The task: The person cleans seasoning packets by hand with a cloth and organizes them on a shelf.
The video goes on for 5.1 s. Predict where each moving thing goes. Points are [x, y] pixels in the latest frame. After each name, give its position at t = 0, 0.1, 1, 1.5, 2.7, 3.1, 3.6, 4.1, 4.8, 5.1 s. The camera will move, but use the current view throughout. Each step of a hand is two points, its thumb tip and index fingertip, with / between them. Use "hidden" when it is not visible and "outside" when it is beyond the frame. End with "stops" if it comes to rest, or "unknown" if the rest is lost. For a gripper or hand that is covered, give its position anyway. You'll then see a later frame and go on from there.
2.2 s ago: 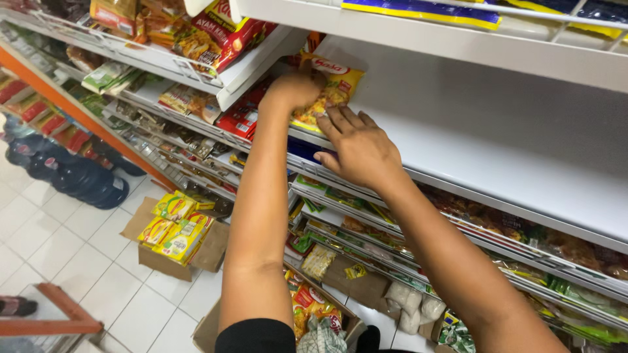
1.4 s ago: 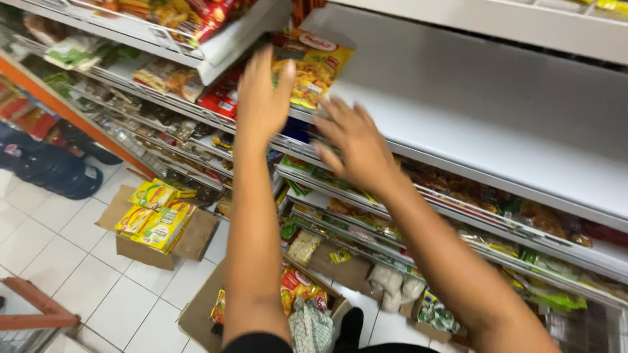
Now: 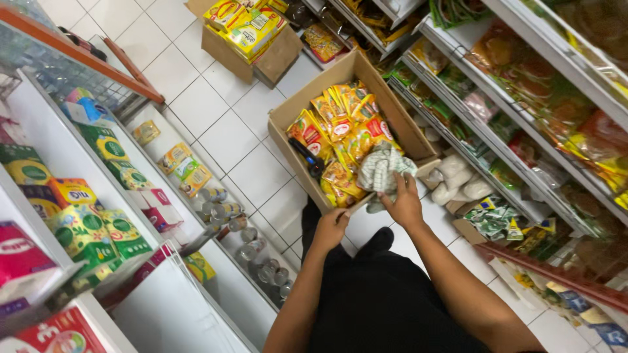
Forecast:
green-and-white checkered cloth: [384, 169] [384, 167] [371, 221] [373, 237] [375, 247] [377, 270] [434, 194] [404, 115] [424, 135] [402, 109]
orange Sajiku seasoning packet: [379, 132] [379, 132] [379, 132] [379, 132] [388, 150] [394, 158] [386, 120] [380, 90] [344, 102] [349, 108]
left hand: [348, 213]/[347, 211] [338, 201]/[337, 199] [350, 135]/[343, 139] [365, 134]/[355, 131] [385, 168]/[382, 165] [394, 169]/[391, 175] [381, 139]/[386, 136] [368, 81]/[371, 67] [340, 71]/[376, 78] [352, 74]/[392, 81]
right hand: [380, 194]/[395, 174] [375, 190]/[387, 172] [384, 223]/[384, 224] [388, 240]/[389, 241] [391, 245]/[390, 251] [395, 271]/[389, 282] [463, 194]/[456, 195] [399, 120]/[384, 108] [461, 110]/[471, 94] [374, 115]/[388, 91]

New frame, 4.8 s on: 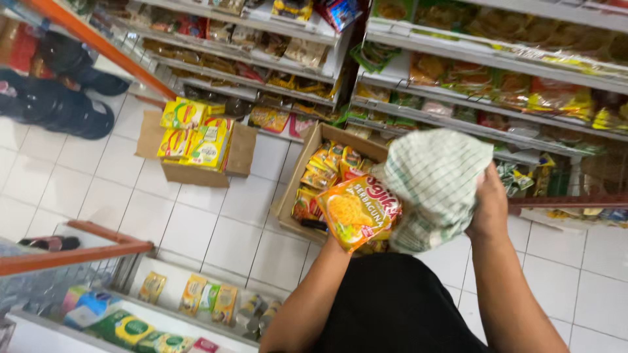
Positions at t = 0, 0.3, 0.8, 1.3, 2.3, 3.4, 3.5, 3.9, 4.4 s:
green-and-white checkered cloth: [433, 186] [404, 174] [406, 174] [415, 177] [460, 234] outside outside outside outside
orange Sajiku seasoning packet: [358, 211] [363, 213] [344, 200] [330, 203] [407, 239] [617, 291] [618, 293] [607, 301] [604, 299]
left hand: [336, 181]/[371, 170] [348, 179]/[386, 165] [319, 180]/[361, 166] [298, 186]/[338, 168] [401, 223]/[413, 212] outside outside outside outside
right hand: [474, 177]/[467, 152] [393, 211]/[395, 186] [427, 160]/[421, 152] [439, 185]/[436, 175] [459, 226]/[458, 217] outside outside outside outside

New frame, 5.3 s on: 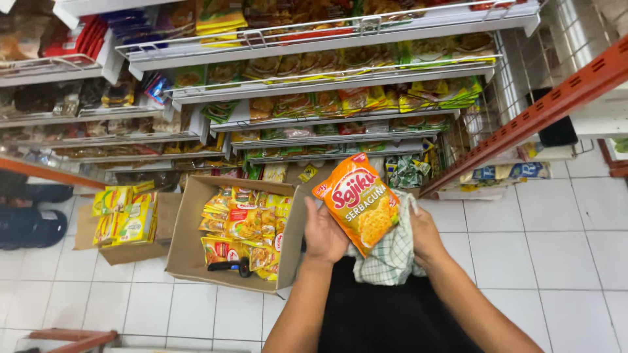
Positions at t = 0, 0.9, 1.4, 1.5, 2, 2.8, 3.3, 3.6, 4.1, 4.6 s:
green-and-white checkered cloth: [391, 250] [408, 188] [428, 251] [453, 249] [396, 270] [353, 251] [384, 277] [411, 281] [398, 275] [426, 226]
orange Sajiku seasoning packet: [357, 202] [354, 201] [394, 210] [407, 219] [353, 211] [339, 214] [393, 219] [392, 232] [365, 221] [361, 208]
left hand: [311, 198]/[342, 184] [356, 200]/[381, 186] [384, 196]/[418, 191] [405, 192]/[438, 198] [339, 190]/[363, 176] [317, 212]/[337, 194] [372, 211]/[372, 198] [371, 216]/[387, 213] [328, 210]/[370, 191] [340, 198]/[373, 175]
right hand: [403, 205]/[388, 202] [386, 242]/[388, 207] [454, 219]/[454, 215] [480, 215]/[481, 212] [410, 239]/[411, 227] [345, 278]/[346, 233] [397, 229]/[389, 222] [411, 228]/[400, 221] [401, 229]/[388, 228] [402, 224]/[407, 210]

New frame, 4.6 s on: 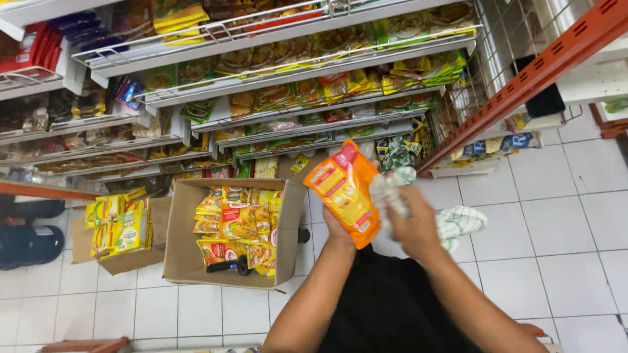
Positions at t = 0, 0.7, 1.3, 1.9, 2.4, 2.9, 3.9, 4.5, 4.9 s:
green-and-white checkered cloth: [412, 204] [373, 243] [379, 223] [386, 235] [377, 225] [369, 225] [345, 243] [341, 238] [322, 250]
orange Sajiku seasoning packet: [346, 192] [332, 187] [345, 181] [356, 190] [353, 194] [348, 195] [332, 203] [299, 225] [300, 251]
left hand: [325, 183]/[357, 158] [299, 185]/[333, 151] [312, 184]/[352, 151] [325, 190]/[364, 166] [331, 191]/[364, 169] [322, 192]/[359, 178] [311, 197]/[343, 188] [273, 222]/[303, 199] [276, 244]/[295, 228]
right hand: [389, 205]/[392, 190] [365, 215]/[368, 204] [360, 228]/[361, 215] [375, 197]/[378, 192] [361, 217]/[365, 205] [352, 217]/[352, 202] [326, 219]/[313, 197] [320, 232]/[310, 210] [296, 224]/[292, 210]

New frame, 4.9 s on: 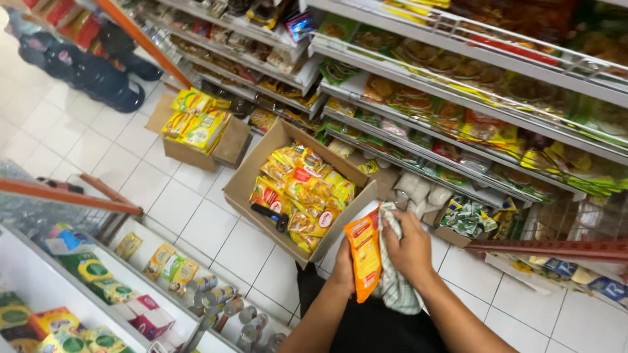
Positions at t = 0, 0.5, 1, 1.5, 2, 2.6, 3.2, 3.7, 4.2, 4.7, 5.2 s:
green-and-white checkered cloth: [394, 270] [341, 242] [300, 231] [282, 228] [291, 217] [326, 201] [325, 217] [320, 226] [365, 244] [419, 236] [427, 253]
orange Sajiku seasoning packet: [364, 253] [317, 224] [292, 197] [281, 184] [291, 189] [305, 190] [293, 189] [307, 211] [336, 214] [370, 220] [424, 218]
left hand: [346, 232]/[374, 230] [297, 204]/[324, 198] [274, 182]/[301, 177] [263, 167]/[294, 164] [274, 173]/[302, 171] [287, 179]/[315, 177] [278, 172]/[307, 170] [298, 191]/[322, 191] [321, 189]/[357, 195] [359, 200]/[384, 201] [416, 206]/[414, 190]
right hand: [384, 229]/[390, 215] [329, 212]/[332, 199] [296, 209]/[299, 199] [268, 204]/[274, 200] [276, 193]/[280, 188] [285, 214]/[287, 207] [285, 212]/[287, 205] [310, 203]/[316, 193] [396, 219]/[392, 216] [381, 234]/[380, 219] [427, 235]/[431, 214]

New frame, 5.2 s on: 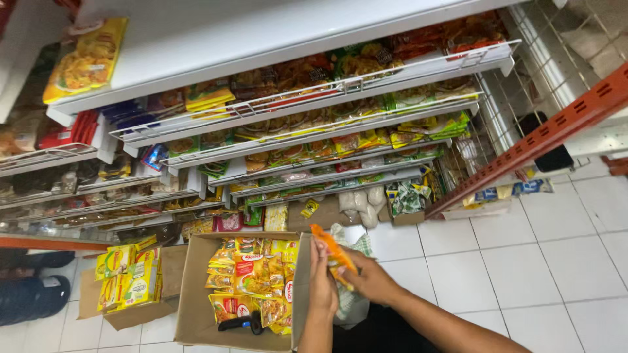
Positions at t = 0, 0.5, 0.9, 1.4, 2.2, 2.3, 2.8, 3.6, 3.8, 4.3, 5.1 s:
green-and-white checkered cloth: [351, 284] [380, 295] [374, 248] [321, 275] [363, 264] [367, 272] [390, 278] [320, 305] [302, 291] [243, 316] [231, 339]
orange Sajiku seasoning packet: [334, 257] [353, 247] [307, 248] [283, 245] [328, 245] [338, 251] [364, 254] [308, 303] [283, 297] [230, 312] [198, 304]
left hand: [320, 252]/[316, 238] [341, 248]/[347, 235] [298, 252]/[301, 238] [249, 261]/[276, 237] [299, 242]/[333, 229] [309, 244]/[342, 231] [340, 242]/[363, 230] [286, 292]/[301, 272] [258, 300]/[275, 275] [207, 315]/[224, 289] [170, 323]/[191, 287]
right hand: [340, 271]/[336, 249] [376, 241]/[371, 231] [382, 225]/[380, 221] [308, 258]/[308, 248] [322, 283]/[319, 275] [336, 268]/[333, 260] [370, 241]/[369, 232] [293, 282]/[291, 278] [274, 313]/[268, 306] [212, 280]/[212, 274] [203, 319]/[198, 314]

